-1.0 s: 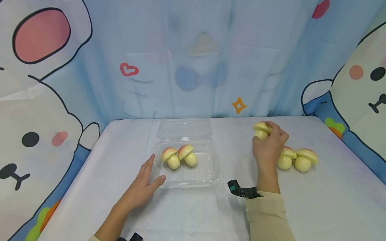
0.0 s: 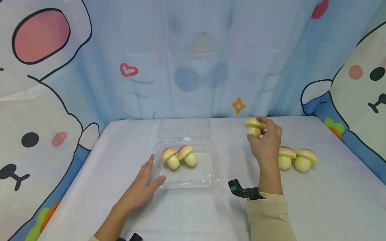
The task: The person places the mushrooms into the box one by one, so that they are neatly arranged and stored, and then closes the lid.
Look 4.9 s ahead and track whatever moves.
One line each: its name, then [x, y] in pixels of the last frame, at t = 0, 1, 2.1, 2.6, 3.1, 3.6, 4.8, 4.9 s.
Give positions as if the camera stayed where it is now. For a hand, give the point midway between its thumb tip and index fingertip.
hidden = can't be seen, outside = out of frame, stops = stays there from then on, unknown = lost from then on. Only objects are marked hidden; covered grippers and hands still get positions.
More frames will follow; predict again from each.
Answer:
pale yellow mushroom with reddish cap: [255, 127] [248, 127] [233, 132] [227, 135] [222, 138] [216, 141] [209, 144] [209, 144]
right hand: [264, 125] [257, 126] [243, 131] [237, 134] [232, 137] [225, 140] [218, 144] [218, 144]

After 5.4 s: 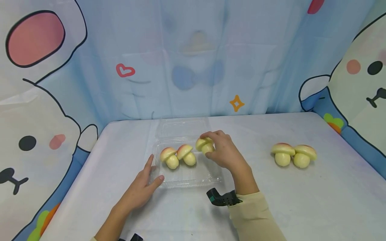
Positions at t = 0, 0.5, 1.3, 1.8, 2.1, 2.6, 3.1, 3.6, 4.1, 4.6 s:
pale yellow mushroom with reddish cap: [206, 145] [204, 147] [202, 151] stops

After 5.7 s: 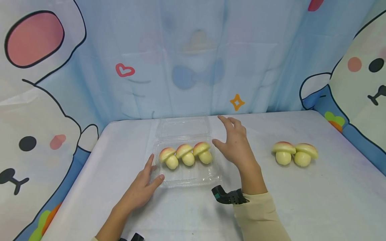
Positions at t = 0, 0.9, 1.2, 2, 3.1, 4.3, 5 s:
right hand: [227, 128] [243, 123] [247, 122] [263, 122] [279, 131] [284, 139] [285, 138]

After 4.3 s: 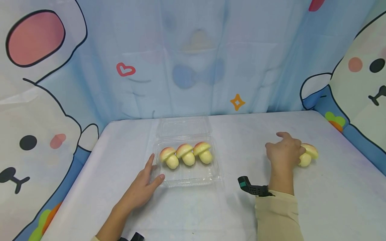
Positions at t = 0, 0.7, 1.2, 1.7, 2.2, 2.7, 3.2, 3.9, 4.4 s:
pale yellow mushroom with reddish cap: hidden hidden [281, 148] [278, 147] [278, 144] [279, 138] [277, 134] [272, 130] [264, 127]
right hand: [284, 139] [286, 138] [286, 141] [285, 143] [287, 140] [288, 135] [288, 131] [282, 127] [274, 124]

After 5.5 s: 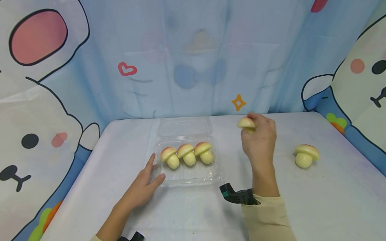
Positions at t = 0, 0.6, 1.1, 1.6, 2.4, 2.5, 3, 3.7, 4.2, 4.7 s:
pale yellow mushroom with reddish cap: [247, 125] [235, 125] [227, 127] [217, 129] [196, 138] [193, 140] [185, 149] [178, 160] [178, 165] [178, 168]
right hand: [257, 123] [245, 124] [237, 125] [227, 128] [204, 136] [202, 138] [193, 147] [188, 158] [187, 163] [189, 165]

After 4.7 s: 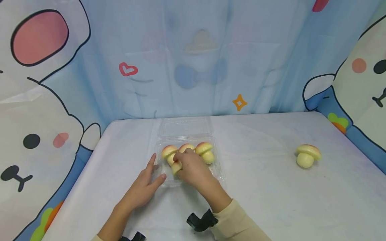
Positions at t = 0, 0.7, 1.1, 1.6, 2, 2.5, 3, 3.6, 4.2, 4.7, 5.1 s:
right hand: [190, 165] [192, 164] [191, 164] [191, 157] [193, 152] [197, 146] [206, 138] [214, 132] [223, 128] [231, 126] [241, 123]

